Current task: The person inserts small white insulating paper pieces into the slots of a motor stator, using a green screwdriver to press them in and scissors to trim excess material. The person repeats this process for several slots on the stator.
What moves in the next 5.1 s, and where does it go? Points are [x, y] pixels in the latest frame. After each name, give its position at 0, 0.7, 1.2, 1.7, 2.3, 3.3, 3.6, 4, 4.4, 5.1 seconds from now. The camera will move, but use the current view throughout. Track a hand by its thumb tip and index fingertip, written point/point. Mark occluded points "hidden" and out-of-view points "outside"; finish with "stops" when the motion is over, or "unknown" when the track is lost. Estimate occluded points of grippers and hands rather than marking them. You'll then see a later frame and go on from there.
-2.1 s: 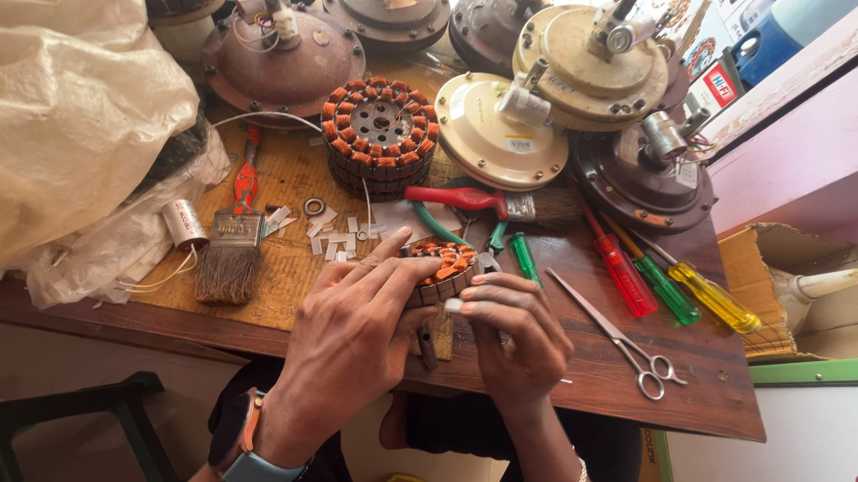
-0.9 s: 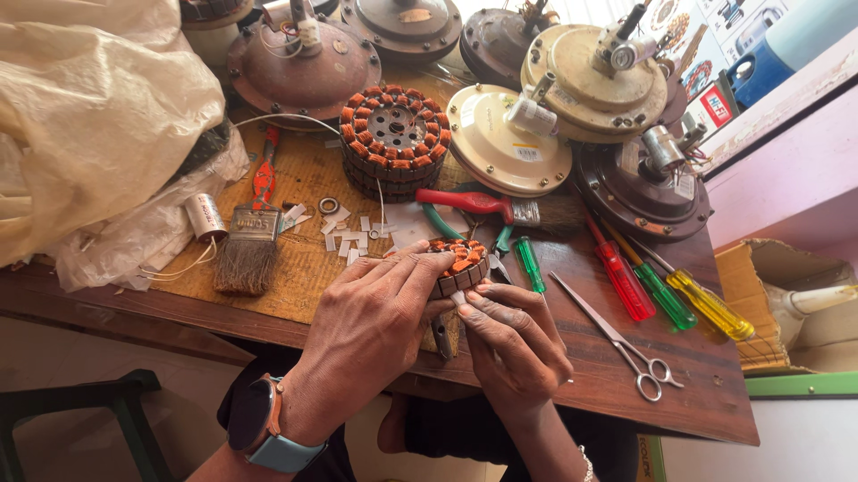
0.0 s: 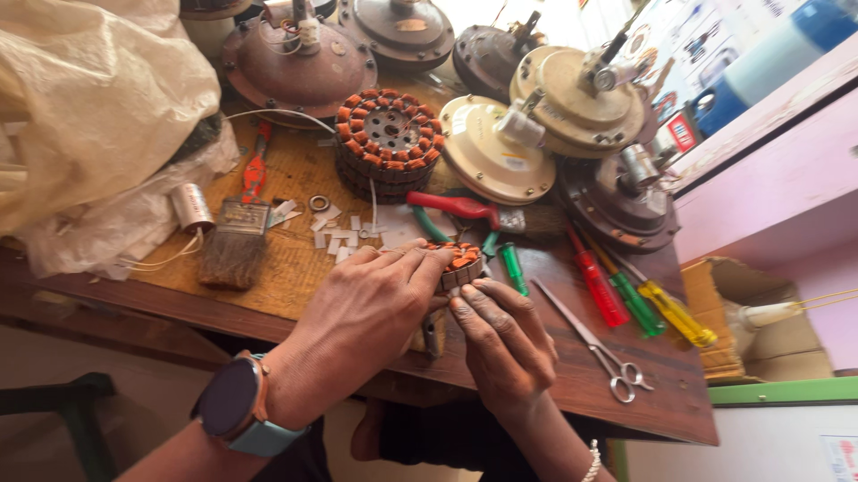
copper-wound motor stator with shaft: [442, 268] [451, 264] [453, 267] [422, 278] [438, 267] stops
small white insulating paper piece: [453, 293] [457, 283] [447, 292] [437, 300] stops
left hand: [417, 295]/[440, 243] [425, 289]/[435, 255] [423, 291]/[429, 266] [438, 322]/[435, 255] [440, 303]/[426, 251] [453, 302]/[417, 255] stops
right hand: [461, 305]/[458, 295] [465, 305]/[459, 285] [462, 302]/[454, 285] [435, 306]/[439, 260] [445, 308]/[449, 257] [442, 305]/[446, 258] stops

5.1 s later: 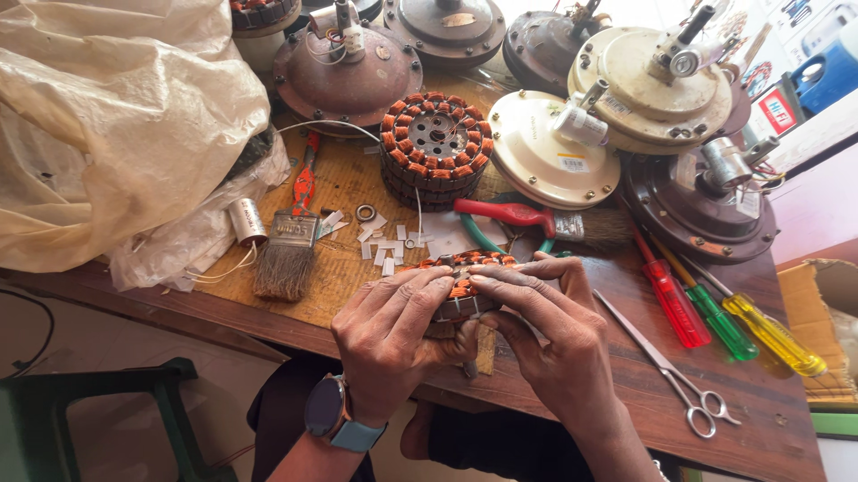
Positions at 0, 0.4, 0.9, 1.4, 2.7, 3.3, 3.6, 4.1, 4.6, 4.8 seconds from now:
copper-wound motor stator with shaft: [464, 285] [465, 288] [474, 280] [470, 288] [418, 249] [487, 281] [499, 303] stops
small green-handled screwdriver: [567, 282] [567, 282] [567, 282] [580, 288] [630, 310] [675, 303] [667, 286] [620, 301] [595, 297] [592, 302]
left hand: [482, 324]/[447, 274] [479, 320]/[448, 277] [470, 327]/[458, 280] [469, 339]/[464, 286] [461, 273]/[398, 237] [450, 322]/[495, 248] [452, 348]/[520, 277] [454, 346]/[519, 281] [458, 334]/[519, 278] [452, 328]/[516, 279]
right hand: [481, 318]/[476, 280] [481, 322]/[478, 282] [576, 315]/[581, 299] [563, 312]/[591, 267] [622, 307]/[636, 292] [695, 325]/[666, 304] [695, 313]/[690, 294] [652, 369]/[660, 331] [616, 355]/[636, 323] [618, 356]/[624, 337]

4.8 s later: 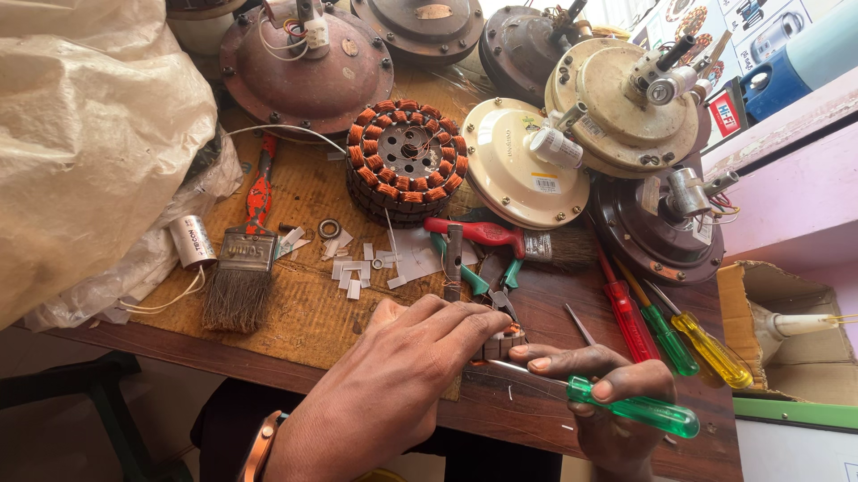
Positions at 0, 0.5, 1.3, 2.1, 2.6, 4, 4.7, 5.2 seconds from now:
copper-wound motor stator with shaft: [483, 340] [479, 334] [472, 328] [474, 339] [475, 330] [486, 324] [493, 295] [485, 295]
small green-handled screwdriver: [594, 394] [587, 376] [649, 387] [600, 385] [564, 416] [547, 225] [605, 375] [589, 376]
left hand: [430, 369]/[499, 320] [427, 367]/[499, 298] [450, 358]/[494, 299] [457, 374]/[501, 317] [455, 360]/[495, 304] [472, 357]/[496, 291] [487, 322]/[493, 270] [487, 323]/[481, 274]
right hand: [595, 399]/[602, 382] [559, 397]/[562, 382] [656, 400]/[677, 338] [577, 391]/[588, 361] [532, 434]/[548, 414] [547, 213]/[515, 212] [563, 386]/[567, 345] [547, 368]/[554, 331]

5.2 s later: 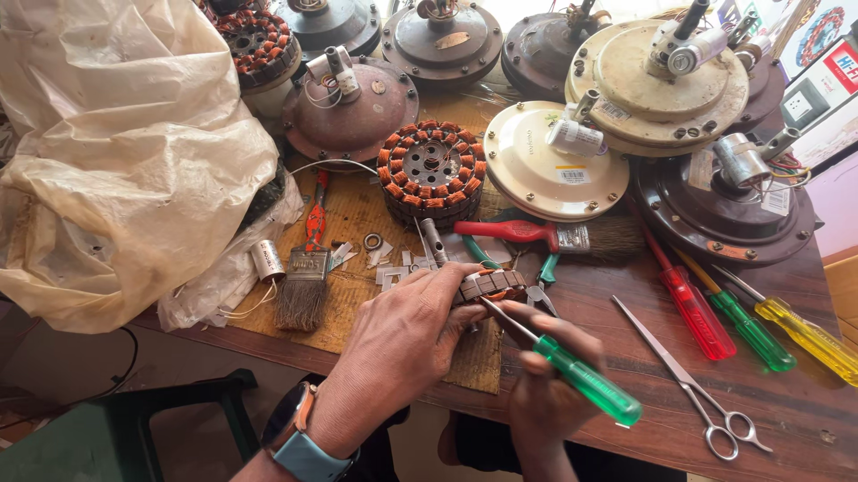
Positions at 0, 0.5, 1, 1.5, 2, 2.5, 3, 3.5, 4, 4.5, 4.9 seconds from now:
copper-wound motor stator with shaft: [475, 288] [478, 288] [472, 295] [471, 376] [453, 363] [456, 365] [452, 297] [462, 289] [451, 289] [451, 289] [443, 296]
small white insulating paper piece: hidden hidden hidden [466, 384] [472, 402] [546, 331] [601, 278] [614, 303] [480, 329] [477, 327] [494, 306]
small green-handled screwdriver: [556, 356] [554, 364] [506, 385] [661, 382] [577, 301] stops
left hand: [476, 314]/[471, 269] [475, 314]/[472, 269] [463, 323]/[474, 236] [456, 418]/[492, 327] [456, 433]/[502, 361] [461, 415]/[476, 314] [448, 305]/[434, 230] [466, 313]/[469, 253] [463, 312]/[460, 255] [456, 305]/[448, 259] [461, 311]/[460, 269]
right hand: [533, 355]/[549, 321] [511, 325]/[531, 329] [480, 334]/[497, 345] [581, 378]/[585, 356] [543, 381]/[536, 353] [482, 371]/[471, 341] [621, 280]/[613, 264] [628, 308]/[623, 301] [480, 322]/[492, 329] [480, 322]/[496, 318] [500, 303]/[508, 303]

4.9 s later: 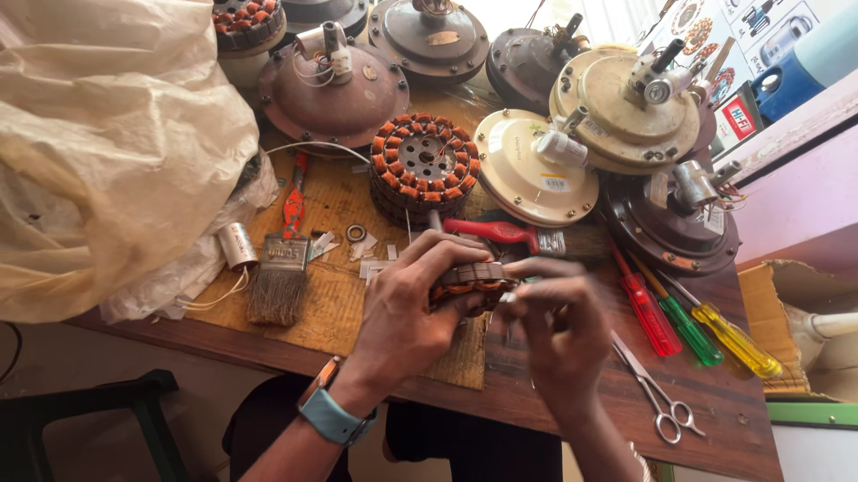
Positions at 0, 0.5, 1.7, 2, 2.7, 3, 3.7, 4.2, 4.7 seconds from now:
copper-wound motor stator with shaft: [463, 284] [470, 286] [484, 301] [484, 297] [478, 301] [474, 299] [488, 287] [496, 280] [486, 288]
small white insulating paper piece: [507, 297] [504, 288] [505, 317] [498, 313] [494, 314] [491, 313] [506, 298] [505, 292] [497, 303]
left hand: [478, 300]/[484, 259] [478, 304]/[488, 260] [487, 330]/[497, 282] [492, 322]/[496, 276] [490, 326]/[494, 274] [487, 327]/[490, 271] [487, 311]/[488, 269] [490, 307]/[501, 261] [476, 316]/[486, 273]
right hand: [512, 294]/[522, 294] [511, 288]/[520, 281] [514, 320]/[524, 308] [503, 323]/[513, 311] [505, 327]/[506, 313] [500, 328]/[503, 316] [515, 303]/[523, 291] [504, 319]/[516, 289] [507, 325]/[506, 303]

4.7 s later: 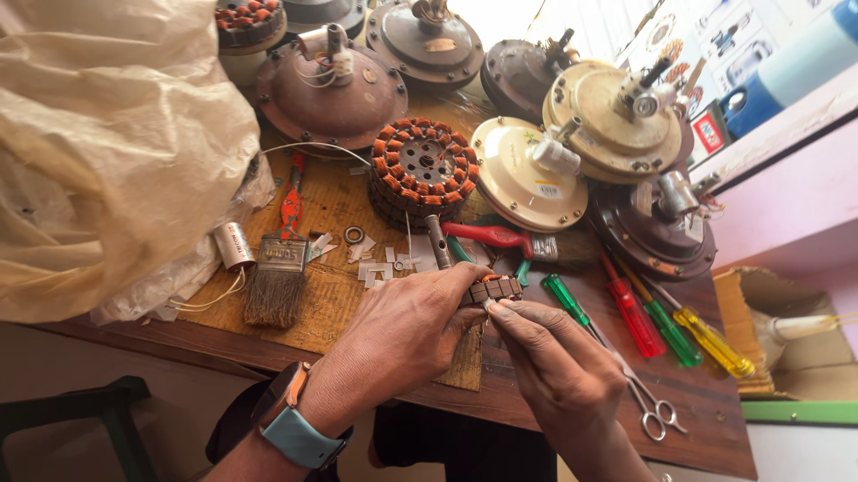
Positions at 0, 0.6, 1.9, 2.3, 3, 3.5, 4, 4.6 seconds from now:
copper-wound motor stator with shaft: [477, 291] [469, 304] [460, 321] [467, 328] [473, 335] [477, 309] [488, 303] [489, 309]
small green-handled screwdriver: [583, 319] [583, 319] [583, 319] [583, 319] [583, 319] [583, 319] [654, 321] [613, 320]
left hand: [468, 318]/[477, 276] [476, 328]/[481, 284] [486, 357]/[460, 317] [479, 342]/[456, 312] [489, 360]/[477, 322] [473, 325]/[472, 283] [477, 307]/[480, 271] [498, 329]/[487, 287]
right hand: [499, 326]/[499, 304] [487, 330]/[490, 312] [478, 362]/[492, 315] [477, 353]/[490, 310] [489, 358]/[493, 315] [575, 312]/[585, 276] [644, 318]/[677, 266] [585, 326]/[717, 268]

